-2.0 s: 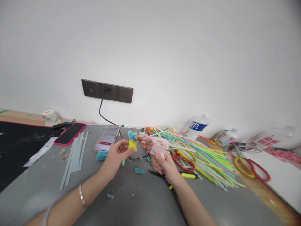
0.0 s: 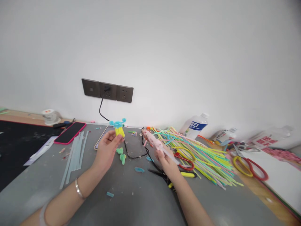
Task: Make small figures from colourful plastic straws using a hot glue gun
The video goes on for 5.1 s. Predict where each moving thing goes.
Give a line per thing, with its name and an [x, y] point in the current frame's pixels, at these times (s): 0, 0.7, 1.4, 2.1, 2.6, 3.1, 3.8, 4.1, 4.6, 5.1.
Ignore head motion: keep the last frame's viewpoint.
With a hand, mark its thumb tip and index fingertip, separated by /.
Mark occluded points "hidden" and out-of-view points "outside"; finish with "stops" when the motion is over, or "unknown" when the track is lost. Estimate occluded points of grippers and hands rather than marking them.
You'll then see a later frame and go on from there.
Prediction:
blue and yellow pipe-cleaner figure: [119, 127] [117, 126] [126, 132] [135, 141] [135, 141] [137, 146] [141, 150] stops
pink hot glue gun: [155, 143] [140, 150] [146, 160] stops
small blue pipe-cleaner loop: [140, 169] [140, 169] [139, 170] [148, 153] [159, 142] [147, 148] [146, 151] stops
left hand: [122, 135]/[119, 133] [120, 133]/[117, 131] [128, 140]/[124, 137] [136, 148]/[134, 146] [138, 148]/[134, 146] [141, 154]/[136, 152] [144, 159]/[139, 156] stops
right hand: [154, 150]/[149, 144] [143, 152]/[143, 145] [137, 174]/[137, 169] [149, 150]/[149, 147] [160, 145]/[161, 145] [149, 152]/[149, 153] stops

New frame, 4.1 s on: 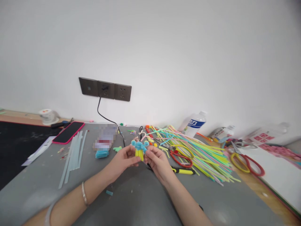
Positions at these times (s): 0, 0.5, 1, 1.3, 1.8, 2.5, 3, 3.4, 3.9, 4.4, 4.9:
blue and yellow pipe-cleaner figure: [140, 149] [140, 149] [141, 150] [141, 150] [140, 151] [140, 150] [138, 146] [135, 143] [123, 146] [136, 144] [141, 152]
small blue pipe-cleaner loop: [144, 149] [145, 150] [145, 150] [145, 150] [146, 150] [145, 150] [145, 147] [132, 144] [113, 146] [142, 147] [147, 152]
left hand: [143, 158]/[138, 155] [142, 158]/[139, 154] [142, 159]/[139, 155] [142, 159]/[140, 153] [143, 161]/[141, 151] [142, 158]/[140, 151] [141, 153]/[137, 152] [135, 148]/[139, 148] [122, 151]/[129, 154] [137, 153]/[140, 149] [143, 160]/[140, 156]
right hand: [146, 151]/[148, 154] [146, 151]/[147, 154] [147, 150]/[148, 154] [147, 150]/[148, 154] [147, 150]/[149, 154] [147, 150]/[149, 154] [148, 150]/[151, 147] [154, 146]/[153, 147] [155, 146]/[152, 148] [150, 153]/[151, 147] [150, 155]/[149, 157]

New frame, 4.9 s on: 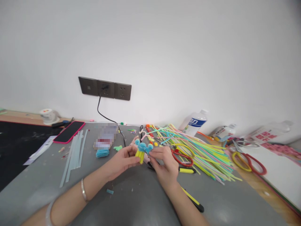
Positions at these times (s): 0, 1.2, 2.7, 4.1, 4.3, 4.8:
blue and yellow pipe-cleaner figure: [142, 151] [141, 150] [141, 150] [142, 151] [142, 151] [138, 143]
small blue pipe-cleaner loop: [148, 151] [147, 150] [147, 150] [151, 151] [151, 151] [139, 141]
left hand: [143, 160]/[140, 155] [142, 159]/[136, 155] [143, 160]/[137, 155] [142, 160]/[132, 157] [143, 160]/[133, 157] [138, 149]/[139, 146]

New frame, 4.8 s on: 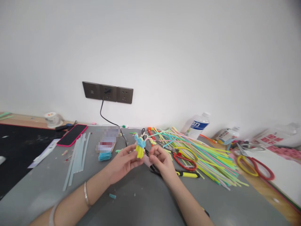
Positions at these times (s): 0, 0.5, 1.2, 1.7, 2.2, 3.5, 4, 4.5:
blue and yellow pipe-cleaner figure: [140, 146] [144, 152] [145, 150] [150, 149] [142, 154] stops
small blue pipe-cleaner loop: [142, 144] [137, 151] [136, 146] [148, 146] [146, 155] [148, 154] [148, 155] [146, 156]
left hand: [140, 152]/[141, 149] [143, 157]/[144, 158] [142, 157]/[145, 156] [141, 155]/[143, 155] [144, 159]/[144, 157] [146, 161]/[138, 159] [145, 161]/[138, 159] [145, 158]/[137, 158]
right hand: [150, 155]/[151, 154] [144, 162]/[145, 157] [145, 158]/[147, 156] [151, 155]/[147, 156] [143, 159]/[141, 162] [152, 156]/[151, 159] [152, 161]/[152, 167] [150, 159]/[150, 163]

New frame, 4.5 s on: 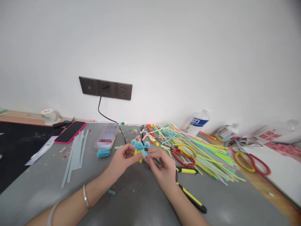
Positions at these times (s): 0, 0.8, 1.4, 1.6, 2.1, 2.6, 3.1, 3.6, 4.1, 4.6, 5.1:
blue and yellow pipe-cleaner figure: [140, 149] [141, 150] [141, 151] [141, 151] [140, 151] [141, 152] [139, 149] [133, 142] [135, 144] [136, 144] [140, 150]
small blue pipe-cleaner loop: [145, 153] [145, 152] [145, 152] [145, 151] [145, 152] [145, 153] [145, 152] [139, 145] [141, 147] [142, 147] [141, 155]
small blue pipe-cleaner loop: hidden hidden hidden hidden hidden hidden hidden hidden hidden [151, 154] [152, 143]
left hand: [144, 155]/[135, 155] [144, 158]/[137, 155] [145, 159]/[136, 156] [144, 159]/[135, 156] [144, 158]/[135, 156] [143, 159]/[134, 158] [141, 155]/[134, 153] [137, 147]/[130, 147] [139, 150]/[133, 148] [139, 149]/[131, 151] [143, 155]/[143, 151]
right hand: [149, 156]/[149, 159] [147, 152]/[147, 156] [147, 152]/[149, 157] [147, 152]/[149, 157] [146, 153]/[149, 158] [147, 154]/[150, 159] [147, 153]/[149, 152] [156, 155]/[154, 155] [157, 160]/[153, 156] [156, 155]/[155, 156] [154, 146]/[153, 142]

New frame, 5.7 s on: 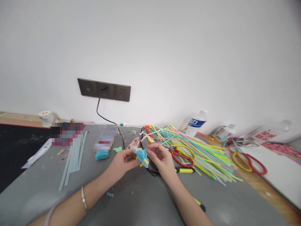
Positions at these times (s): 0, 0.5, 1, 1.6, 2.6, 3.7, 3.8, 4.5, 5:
blue and yellow pipe-cleaner figure: [142, 156] [137, 151] [148, 145] [162, 138] [144, 147] [141, 149] stops
small blue pipe-cleaner loop: [143, 160] [143, 155] [155, 148] [167, 143] [150, 150] [148, 151] [148, 151] [147, 152] [149, 150]
small blue pipe-cleaner loop: [147, 151] [143, 149] [140, 147] [136, 147] [138, 148] stops
left hand: [143, 161]/[143, 157] [140, 156]/[138, 153] [137, 151]/[137, 153] [135, 149]/[132, 148] [137, 150]/[134, 153] [135, 148]/[126, 157] [135, 148]/[126, 158] [135, 150]/[125, 157] [134, 148]/[134, 152]
right hand: [149, 150]/[149, 149] [138, 162]/[141, 156] [147, 153]/[146, 150] [157, 145]/[157, 142] [144, 155]/[143, 150] [142, 157]/[141, 154] [142, 157]/[141, 155] [140, 159]/[141, 158] [143, 156]/[142, 152]

